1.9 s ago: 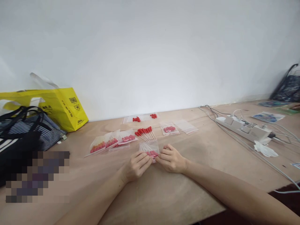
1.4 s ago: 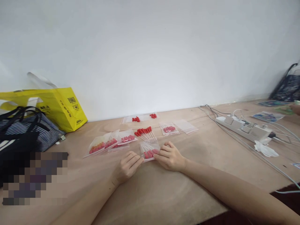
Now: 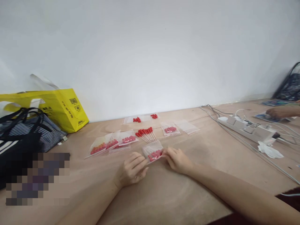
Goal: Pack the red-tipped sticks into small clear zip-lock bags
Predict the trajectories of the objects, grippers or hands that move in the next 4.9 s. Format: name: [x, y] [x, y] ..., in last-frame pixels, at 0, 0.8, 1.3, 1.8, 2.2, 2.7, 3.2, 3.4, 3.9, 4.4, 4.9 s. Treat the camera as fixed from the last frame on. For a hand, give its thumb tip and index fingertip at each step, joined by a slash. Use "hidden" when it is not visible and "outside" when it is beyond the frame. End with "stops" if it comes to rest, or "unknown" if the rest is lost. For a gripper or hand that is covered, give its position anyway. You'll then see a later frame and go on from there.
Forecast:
clear zip bag of red-tipped sticks: [153, 152] [174, 129] [174, 129] [174, 129] [174, 129] [174, 129] [172, 130] [176, 129] stops
small clear zip-lock bag: [188, 127] [188, 127] [186, 127] [167, 124] [157, 163] [149, 162] [144, 163] [144, 163] [144, 162] [143, 163] [144, 161]
left hand: [146, 167]/[149, 164] [143, 161]/[146, 160] [144, 161]/[146, 161] [142, 159]/[144, 158] [148, 171]/[154, 157] [141, 175]/[147, 160] [139, 167]/[143, 157] [143, 169]/[145, 155] [143, 170]/[145, 156] [146, 176]/[145, 151] [145, 172]/[145, 152]
right hand: [165, 155]/[164, 156] [184, 128]/[185, 128] [192, 129]/[195, 131] [177, 126]/[180, 128] [169, 139]/[168, 139] [191, 131]/[187, 128] [178, 135]/[172, 133] [163, 147]/[160, 148] [162, 166]/[156, 162] [163, 190]/[151, 175] [155, 137]/[156, 137]

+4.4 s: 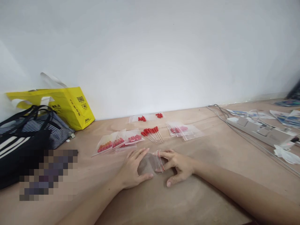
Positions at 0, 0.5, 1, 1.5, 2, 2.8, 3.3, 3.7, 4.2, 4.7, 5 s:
red-tipped stick: hidden hidden [158, 132] [165, 131] [165, 148] [155, 160] [154, 163] [154, 163] [154, 163] [154, 163] hidden
red-tipped stick: hidden hidden hidden [164, 132] [164, 132] [164, 132] [166, 132] [162, 129] [176, 139] [156, 155] [153, 156]
left hand: [151, 175]/[150, 149] [151, 170]/[150, 151] [151, 172]/[150, 153] [151, 171]/[151, 153] [151, 169]/[150, 151] [144, 175]/[146, 159] [145, 174]/[148, 159] [145, 175]/[148, 160] [145, 173]/[149, 159] [144, 173]/[146, 153] [145, 173]/[145, 153]
right hand: [170, 190]/[156, 174] [160, 136]/[161, 136] [157, 130]/[158, 129] [165, 128]/[166, 121] [168, 143]/[170, 141] [161, 158]/[161, 157] [167, 130]/[165, 129] [161, 129]/[161, 127] [177, 134]/[180, 133] [163, 150]/[164, 149] [158, 154]/[161, 152]

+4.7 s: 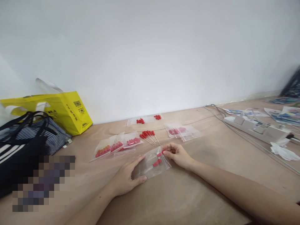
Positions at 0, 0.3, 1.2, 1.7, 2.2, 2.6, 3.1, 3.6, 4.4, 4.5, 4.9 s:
red-tipped stick: hidden hidden [153, 134] [156, 132] [172, 148] [170, 152] [161, 159] [154, 163] hidden hidden hidden
red-tipped stick: hidden hidden [144, 140] [144, 140] [144, 140] [144, 140] [144, 140] [144, 140] [144, 138] [145, 136] [172, 133]
right hand: [163, 152]/[164, 151] [158, 157]/[160, 154] [149, 143]/[151, 142] [160, 141]/[162, 142] [171, 143]/[172, 148] [169, 150]/[170, 147] [167, 155]/[167, 153] [163, 165]/[161, 163] [146, 140]/[144, 138] [147, 141]/[144, 138] [170, 133]/[172, 122]

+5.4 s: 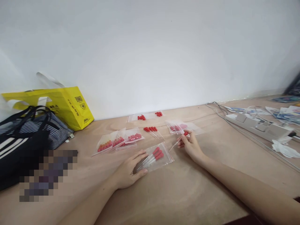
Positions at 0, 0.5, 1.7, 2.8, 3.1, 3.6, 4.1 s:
red-tipped stick: [180, 139] [162, 155] [154, 156] hidden hidden hidden hidden
red-tipped stick: hidden hidden hidden [172, 132] [174, 142] [161, 156] [153, 158]
right hand: [181, 134]/[183, 132] [168, 152]/[167, 151] [165, 155]/[164, 156] [169, 133]/[171, 122] [174, 139]/[177, 135] [166, 156]/[165, 155] [163, 161]/[162, 160]

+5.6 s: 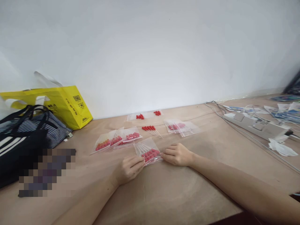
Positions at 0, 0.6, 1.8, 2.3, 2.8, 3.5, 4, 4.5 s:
small clear zip-lock bag: [148, 152] [148, 151] [146, 149] [147, 149] [147, 148] [148, 151] [167, 126] [167, 127]
left hand: [143, 164]/[147, 165] [139, 166]/[148, 165] [149, 158]/[153, 159] [148, 157]/[151, 160] [137, 158]/[141, 160] [140, 164]/[144, 167] stops
right hand: [164, 158]/[163, 157] [163, 158]/[161, 157] [158, 158]/[158, 158] [158, 157]/[158, 158] [160, 152]/[159, 153] [160, 153]/[159, 155] [174, 128]/[174, 129] [172, 129]/[172, 127]

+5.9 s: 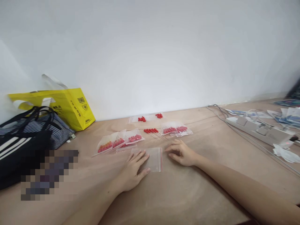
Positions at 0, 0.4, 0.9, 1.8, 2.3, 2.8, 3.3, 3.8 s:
small clear zip-lock bag: [150, 160] [149, 160] [148, 161] [151, 164] [151, 163] [151, 163] [152, 162] [157, 161]
red-tipped stick: [158, 133] [158, 133] [158, 133] [158, 133] [157, 133] [164, 136] [174, 140] [166, 150]
left hand: [149, 169]/[150, 155] [149, 169]/[149, 155] [150, 170]/[149, 150] [152, 174]/[150, 152] [152, 175]/[150, 153] [151, 174]/[150, 154] [153, 172]/[151, 153] [157, 169]/[155, 152]
right hand: [171, 156]/[164, 153] [167, 160]/[160, 157] [165, 190]/[152, 169] [164, 141]/[164, 141] [156, 135]/[159, 135] unknown

